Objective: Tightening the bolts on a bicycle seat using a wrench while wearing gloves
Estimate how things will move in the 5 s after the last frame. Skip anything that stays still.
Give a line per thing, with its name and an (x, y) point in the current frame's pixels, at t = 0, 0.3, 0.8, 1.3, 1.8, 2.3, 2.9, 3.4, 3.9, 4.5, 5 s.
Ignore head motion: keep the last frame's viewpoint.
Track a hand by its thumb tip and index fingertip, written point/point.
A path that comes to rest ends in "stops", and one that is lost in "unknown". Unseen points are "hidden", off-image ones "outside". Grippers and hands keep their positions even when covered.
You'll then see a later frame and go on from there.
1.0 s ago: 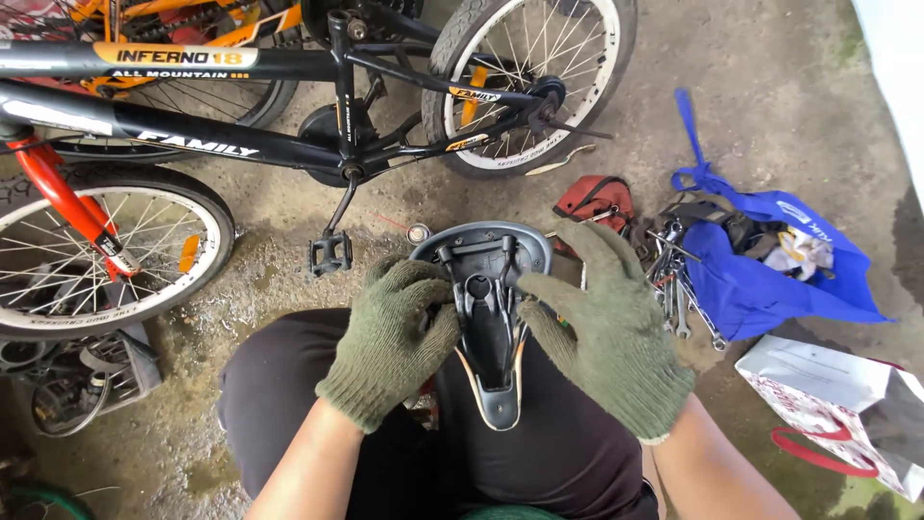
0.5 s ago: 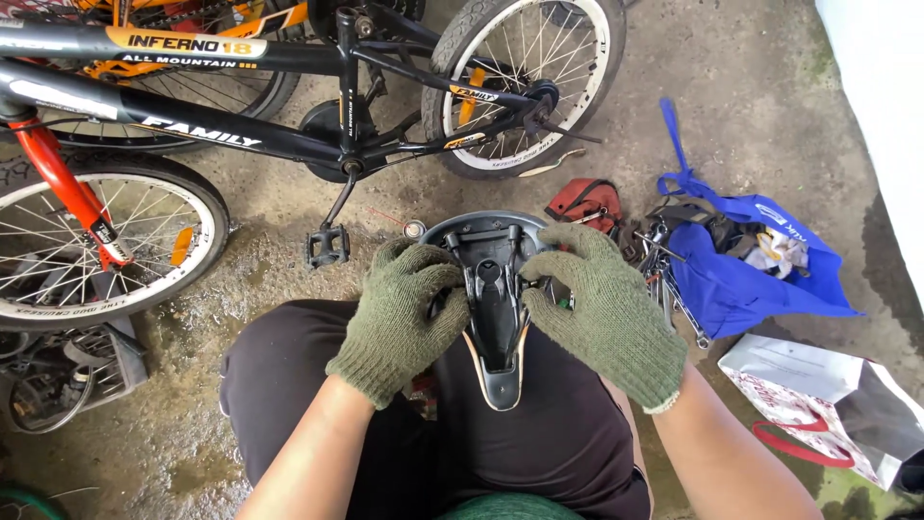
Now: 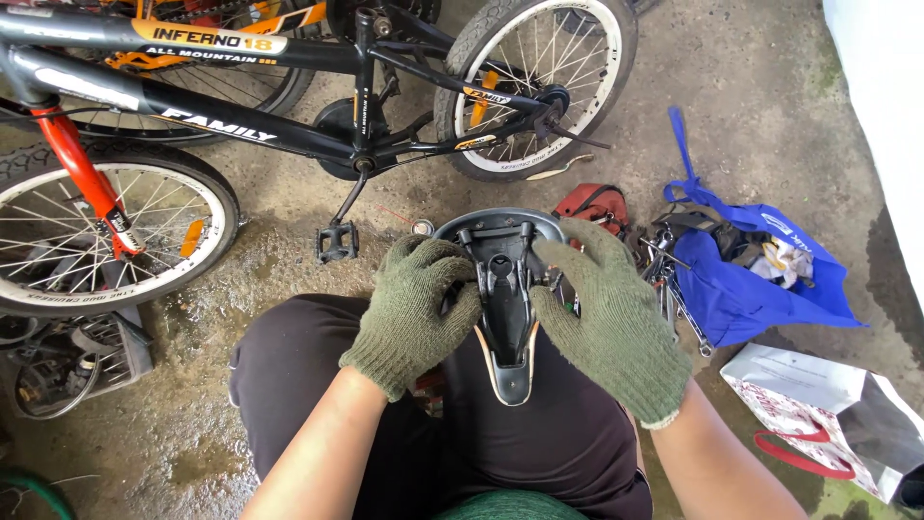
black and grey bicycle seat: (501, 292) (501, 294) (504, 290) (503, 291) (509, 294) (510, 294) (528, 284) (542, 240) (534, 270) (529, 276) (526, 283)
left hand: (470, 292)/(473, 281) (474, 304)/(475, 277) (471, 312)/(463, 256) (474, 313)/(480, 274) (462, 303)/(466, 261) (456, 299)/(456, 282) (469, 322)/(489, 279) (485, 308)/(490, 256) (493, 321)/(501, 280) (473, 307)/(476, 286) (511, 314)/(491, 298)
right hand: (542, 301)/(543, 249) (509, 318)/(505, 259) (549, 295)/(561, 256) (538, 299)/(542, 273) (493, 313)/(542, 271) (511, 307)/(544, 272) (552, 291)/(557, 261) (574, 256)/(573, 224) (558, 285)/(549, 247) (559, 282)/(542, 253) (564, 286)/(536, 254)

